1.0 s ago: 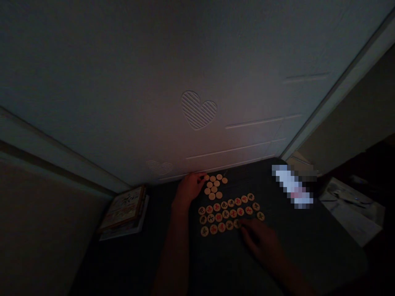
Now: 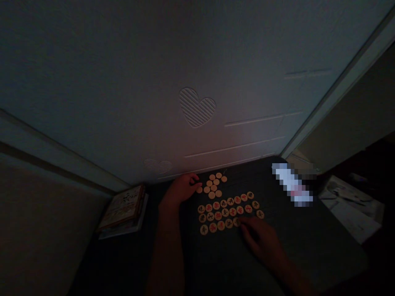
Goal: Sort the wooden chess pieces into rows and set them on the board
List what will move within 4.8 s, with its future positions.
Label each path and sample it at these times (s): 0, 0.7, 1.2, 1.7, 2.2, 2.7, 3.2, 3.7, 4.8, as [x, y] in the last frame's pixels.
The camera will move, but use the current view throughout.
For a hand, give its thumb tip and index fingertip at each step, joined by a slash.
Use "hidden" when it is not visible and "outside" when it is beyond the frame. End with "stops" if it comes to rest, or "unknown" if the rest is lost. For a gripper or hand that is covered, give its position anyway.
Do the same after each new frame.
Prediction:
round wooden chess piece with black character: [199, 190] [202, 184] [212, 181] [207, 173] [216, 171] [216, 169] [216, 173] [225, 177] [247, 222]
left hand: [201, 185]/[199, 182] [205, 188]/[206, 186] [217, 187]/[219, 178] [210, 177]/[211, 168] [216, 173]/[221, 177] [217, 172]/[220, 167] [218, 171]/[216, 169] [217, 175]/[219, 173] [214, 177]/[216, 174]
right hand: [245, 230]/[239, 222] [248, 229]/[241, 221] [223, 181]/[216, 176] [215, 185]/[203, 173] [220, 179]/[209, 172] [220, 177]/[212, 166] [218, 179]/[216, 172] [226, 184]/[223, 176] [254, 236]/[248, 228]

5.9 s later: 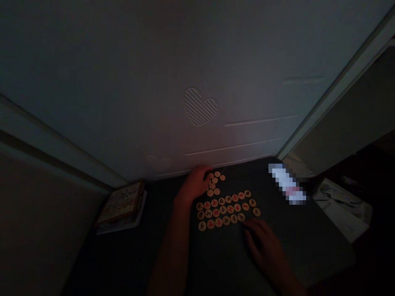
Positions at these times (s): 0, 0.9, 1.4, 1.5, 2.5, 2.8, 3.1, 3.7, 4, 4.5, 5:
round wooden chess piece with black character: [211, 176] [202, 175] [201, 176] [206, 179] [212, 171] [215, 167] [216, 166] [215, 168] [215, 167] [224, 168] [253, 219]
left hand: [211, 176]/[214, 172] [202, 175]/[203, 174] [203, 180]/[203, 176] [210, 185]/[213, 179] [211, 172]/[212, 166] [212, 170]/[213, 165] [217, 171]/[215, 163] [218, 170]/[213, 168] [213, 167]/[210, 168] [214, 170]/[214, 168] [216, 178]/[217, 172]
right hand: [249, 234]/[243, 225] [249, 235]/[244, 227] [251, 235]/[245, 227] [252, 233]/[245, 226] [210, 175]/[205, 172] [216, 171]/[210, 164] [219, 167]/[211, 159] [220, 165]/[216, 166] [216, 173]/[211, 164] [224, 174]/[222, 168] [256, 226]/[253, 218]

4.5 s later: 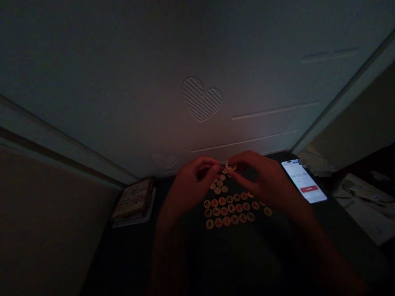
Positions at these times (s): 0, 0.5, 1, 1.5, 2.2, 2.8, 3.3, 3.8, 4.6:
round wooden chess piece with black character: [230, 166] [263, 219] [259, 215] stops
round wooden chess piece with red character: hidden hidden hidden hidden [215, 181] [210, 185] [220, 189] [243, 254] [233, 245]
left hand: [220, 169]/[220, 166] [222, 177]/[223, 170] [219, 176]/[221, 170] [220, 176]/[222, 171] [220, 182]/[222, 179] [210, 189]/[213, 185] [220, 194]/[223, 187] [246, 262]/[247, 251] [236, 248]/[233, 238]
right hand: [231, 174]/[228, 166] [267, 226]/[264, 218] [264, 224]/[259, 218] [265, 225]/[260, 217] [274, 219]/[271, 214] [277, 218]/[274, 213] [278, 219]/[274, 215] [258, 248]/[250, 241] [247, 252]/[241, 241]

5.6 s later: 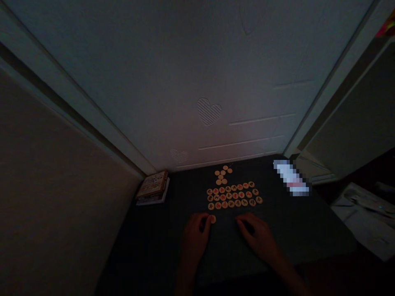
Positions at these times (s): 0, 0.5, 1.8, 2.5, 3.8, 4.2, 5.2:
round wooden chess piece with red character: [230, 171] [230, 171] [230, 171] [236, 204] [229, 224] [229, 225] [222, 218]
left hand: [210, 218]/[209, 218] [211, 220]/[212, 214] [210, 222]/[211, 217] [210, 222]/[212, 218] [230, 230]/[229, 222] [229, 232]/[229, 223] [208, 227]/[211, 225]
right hand: [240, 223]/[235, 222] [240, 223]/[235, 222] [229, 171]/[230, 171] [241, 209]/[235, 208] [232, 224]/[228, 222] [230, 227]/[227, 223] [225, 221]/[221, 219]

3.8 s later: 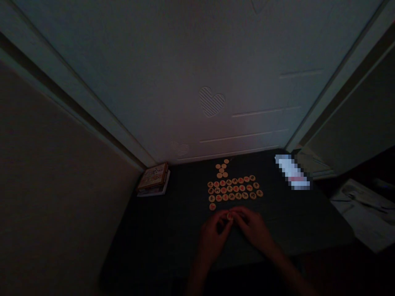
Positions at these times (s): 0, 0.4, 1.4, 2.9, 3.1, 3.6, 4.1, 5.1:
round wooden chess piece with red character: [230, 216] [229, 217] [222, 210] [220, 205] stops
round wooden chess piece with red character: [220, 175] [220, 175] [220, 175] [220, 175] [216, 174] [224, 190] [236, 215] [237, 214]
left hand: [231, 222]/[230, 214] [229, 223]/[229, 215] [208, 218]/[211, 216] [221, 174]/[220, 172] [219, 174]/[217, 173] [194, 184]/[194, 181] [236, 217]/[236, 214] [237, 217]/[238, 213]
right hand: [233, 216]/[228, 214] [230, 218]/[228, 215] [226, 213]/[221, 211] [243, 218]/[236, 218] [244, 218]/[237, 218] [244, 218]/[236, 219] [240, 221]/[235, 215] [240, 218]/[237, 217]

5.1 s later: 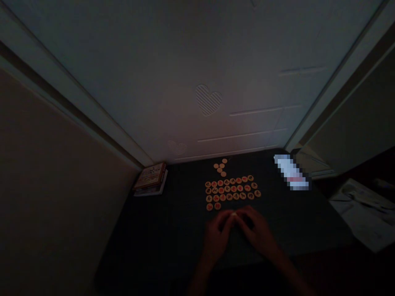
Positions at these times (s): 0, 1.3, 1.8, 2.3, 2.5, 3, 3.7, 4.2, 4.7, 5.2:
round wooden chess piece with red character: [234, 215] [238, 216] [237, 217] [235, 217] [234, 217] [234, 219] [231, 215] [229, 209] [225, 205] [225, 206]
left hand: [234, 218]/[235, 214] [238, 224]/[238, 215] [237, 223]/[238, 216] [237, 220]/[235, 218] [234, 219]/[233, 216] [234, 218]/[234, 215] [202, 221]/[204, 219] stops
right hand: [237, 219]/[234, 218] [237, 218]/[233, 215] [239, 216]/[232, 214] [239, 219]/[236, 218] [238, 220]/[234, 217] [236, 225]/[232, 216] [233, 221]/[231, 211] [233, 226]/[229, 225] stops

